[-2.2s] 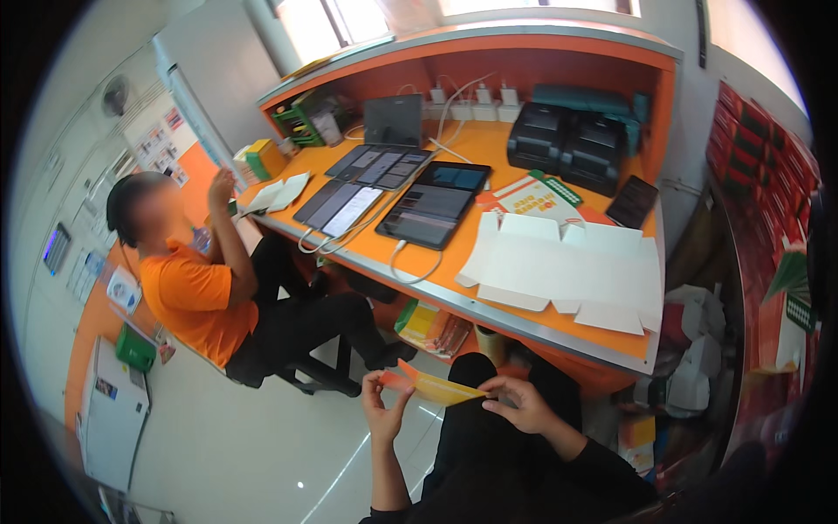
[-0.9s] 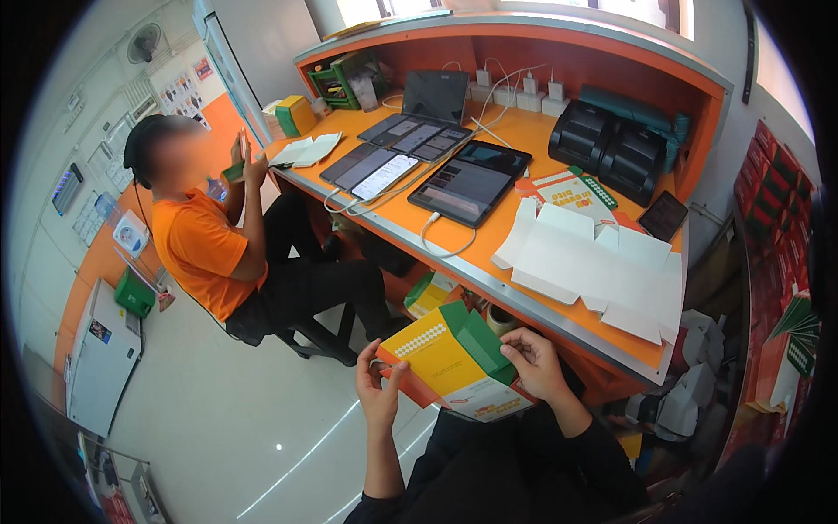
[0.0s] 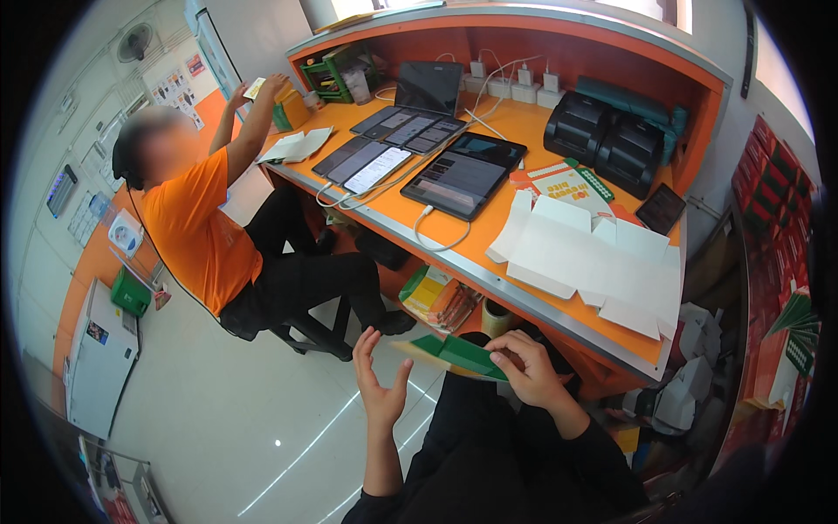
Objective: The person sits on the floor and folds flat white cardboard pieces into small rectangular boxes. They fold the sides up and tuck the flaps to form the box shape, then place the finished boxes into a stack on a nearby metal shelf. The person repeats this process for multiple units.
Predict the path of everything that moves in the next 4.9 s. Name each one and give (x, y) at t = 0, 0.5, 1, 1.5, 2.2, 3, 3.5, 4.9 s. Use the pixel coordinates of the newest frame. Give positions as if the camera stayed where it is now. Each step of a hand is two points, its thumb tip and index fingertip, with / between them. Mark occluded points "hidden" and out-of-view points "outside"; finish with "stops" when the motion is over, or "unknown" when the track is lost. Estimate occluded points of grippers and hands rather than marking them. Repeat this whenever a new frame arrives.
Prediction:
printed cardboard food box with orange and green flaps: (454, 358) (441, 389) (442, 345) (452, 381) (462, 375) (458, 382) (483, 379) (499, 383)
left hand: (408, 359)/(378, 334) (419, 411)/(416, 398) (441, 417)/(439, 408) (460, 407)/(461, 397) (508, 409)/(507, 412) (511, 415)/(509, 415) (503, 391)/(511, 385) (508, 434)/(507, 440)
right hand: (494, 355)/(491, 351) (460, 371)/(452, 369) (413, 402)/(414, 390) (483, 417)/(485, 401) (521, 411)/(524, 404) (531, 408)/(531, 405) (529, 410)/(529, 405) (520, 436)/(525, 436)

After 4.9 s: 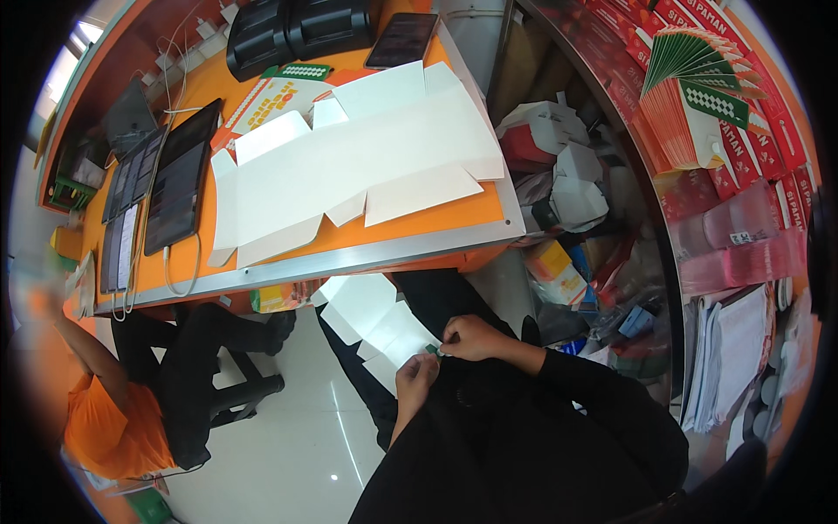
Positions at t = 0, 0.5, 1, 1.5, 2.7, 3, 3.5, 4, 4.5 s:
printed cardboard food box with orange and green flaps: (380, 321) (373, 321) (374, 327) (363, 332) (382, 323) (374, 327) (393, 357) (387, 360) (393, 348)
left hand: (431, 357)/(436, 362) (431, 357)/(436, 359) (436, 360)/(437, 357) (437, 359)/(434, 352) (436, 356)/(436, 351) (397, 304)/(399, 322) (407, 345)/(405, 336) (406, 346)/(401, 337) (413, 339)/(411, 330)
right hand: (442, 350)/(448, 344) (440, 349)/(445, 344) (440, 347)/(445, 345) (438, 353)/(440, 351) (425, 330)/(430, 325) (425, 342)/(426, 337) (424, 330)/(425, 328) stops

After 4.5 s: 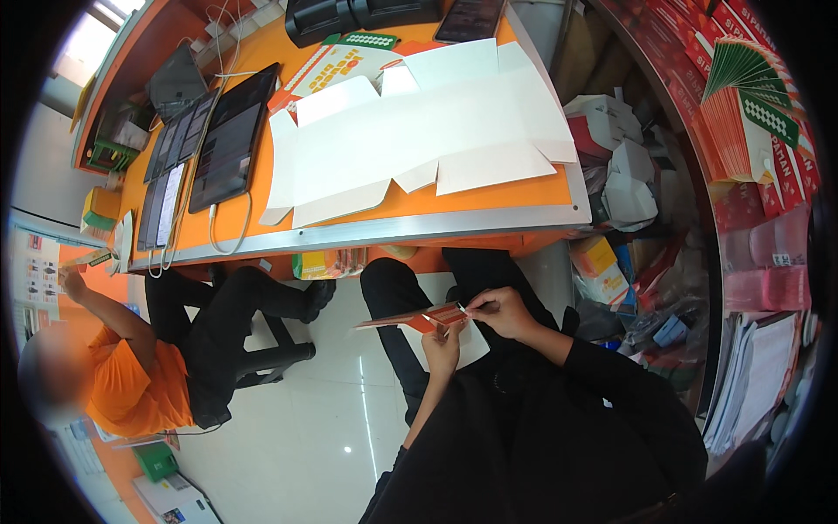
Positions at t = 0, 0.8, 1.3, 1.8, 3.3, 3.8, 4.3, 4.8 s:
printed cardboard food box with orange and green flaps: (435, 326) (437, 314) (482, 306) (465, 308) (491, 335) (491, 325) (480, 318) (405, 294)
left hand: (456, 319)/(455, 310) (407, 326)/(400, 322) (428, 338)/(428, 328) (407, 342)/(415, 337) (419, 346)/(418, 339) (424, 342)/(422, 334) (428, 343)/(415, 332) (393, 338)/(385, 327)
right hand: (468, 315)/(468, 309) (471, 301)/(478, 306) (442, 320)/(443, 325) (443, 326)/(439, 319) (445, 324)/(436, 318) (445, 326)/(437, 319) (434, 325)/(427, 315) (411, 351)/(409, 344)

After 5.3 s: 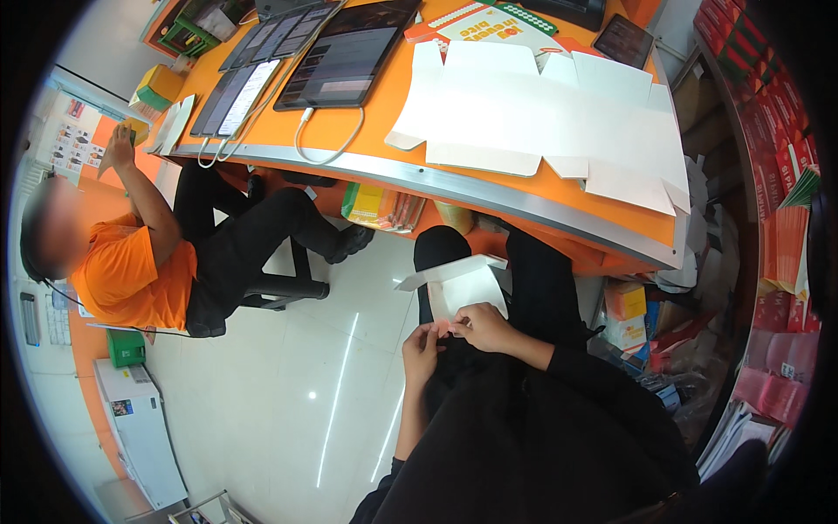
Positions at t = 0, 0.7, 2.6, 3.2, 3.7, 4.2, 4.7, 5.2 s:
printed cardboard food box with orange and green flaps: (461, 286) (468, 290) (441, 283) (444, 306) (446, 318) (441, 314) (425, 298) (423, 298)
left hand: (434, 326)/(441, 327) (436, 328)/(442, 329) (421, 339)/(415, 336) (429, 268)/(427, 268) (447, 295)/(441, 293) (448, 292)/(443, 291) (435, 290)/(432, 284) (433, 292)/(433, 290)
right hand: (451, 327)/(457, 326) (453, 328)/(454, 326) (482, 260)/(491, 248) (473, 277)/(474, 269) (461, 276)/(471, 269) (460, 276)/(466, 269) (458, 289)/(455, 282) (455, 285)/(456, 282)

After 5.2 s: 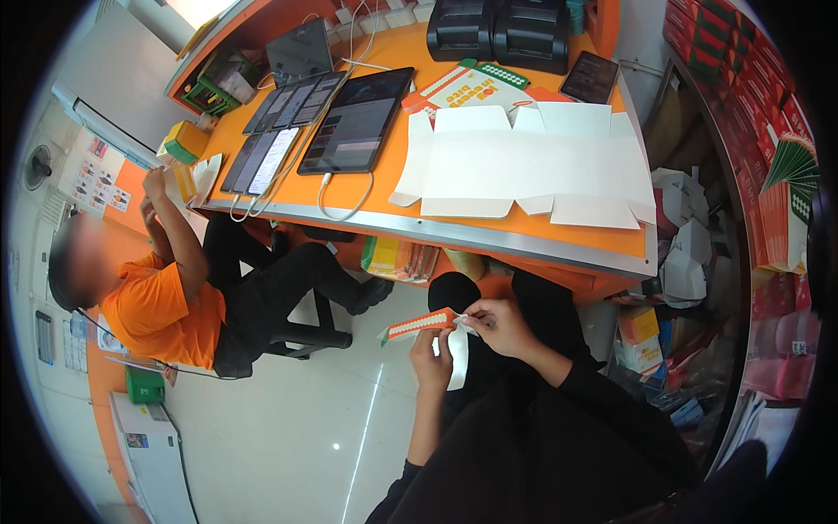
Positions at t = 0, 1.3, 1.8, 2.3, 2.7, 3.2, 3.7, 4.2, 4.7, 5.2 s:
printed cardboard food box with orange and green flaps: (435, 335) (432, 337) (424, 337) (431, 335) (431, 329) (457, 351) (462, 335) (466, 316) (485, 322) (468, 306)
left hand: (444, 330)/(444, 328) (446, 329)/(439, 320) (448, 337)/(438, 327) (451, 338)/(440, 328) (454, 334)/(445, 317) (413, 350)/(407, 331) (416, 346)/(405, 333) (415, 352)/(417, 339) (414, 340)/(407, 333) (426, 352)/(417, 346)
right hand: (463, 322)/(464, 319) (461, 320)/(458, 313) (460, 335)/(459, 327) (460, 345)/(463, 330) (462, 320)/(465, 295) (464, 291)/(478, 287) (438, 339)/(439, 330) (448, 335)/(444, 320) (435, 359)/(435, 346) (452, 338)/(455, 329)

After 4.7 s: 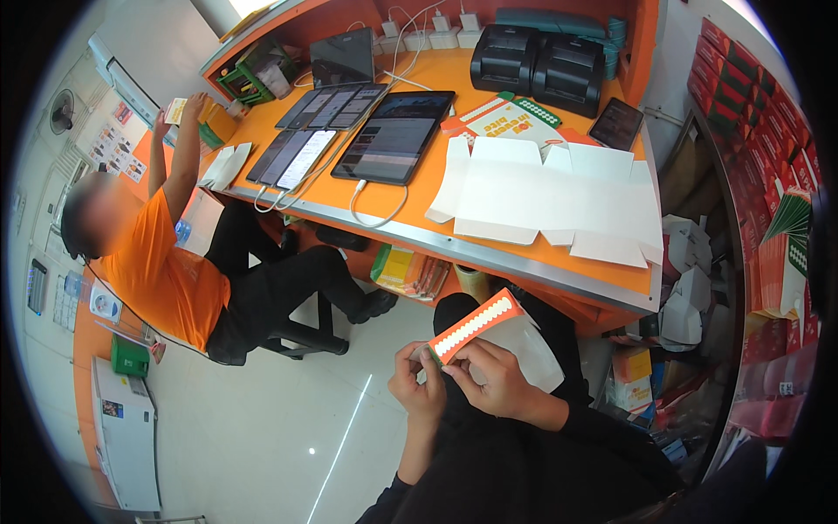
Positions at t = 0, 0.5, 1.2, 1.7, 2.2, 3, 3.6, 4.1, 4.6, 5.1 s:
printed cardboard food box with orange and green flaps: (498, 341) (485, 323) (485, 328) (504, 345) (513, 340) (509, 342) (504, 347) (478, 375) (480, 380) (485, 382)
left hand: (426, 350)/(420, 343) (438, 362)/(430, 356) (453, 366)/(446, 364) (454, 365)/(448, 360) (464, 359)/(456, 355) (477, 359)/(459, 322) (470, 354)/(471, 331) (411, 334)/(425, 342) (423, 345)/(428, 353) (452, 348)/(456, 329)
right hand: (447, 369)/(450, 357) (466, 351)/(470, 343) (470, 359)/(467, 343) (472, 366)/(471, 346) (476, 359)/(472, 340) (484, 350)/(483, 336) (473, 356)/(475, 344) (503, 324)/(500, 309) (485, 338)/(491, 297) (484, 332)/(486, 292)

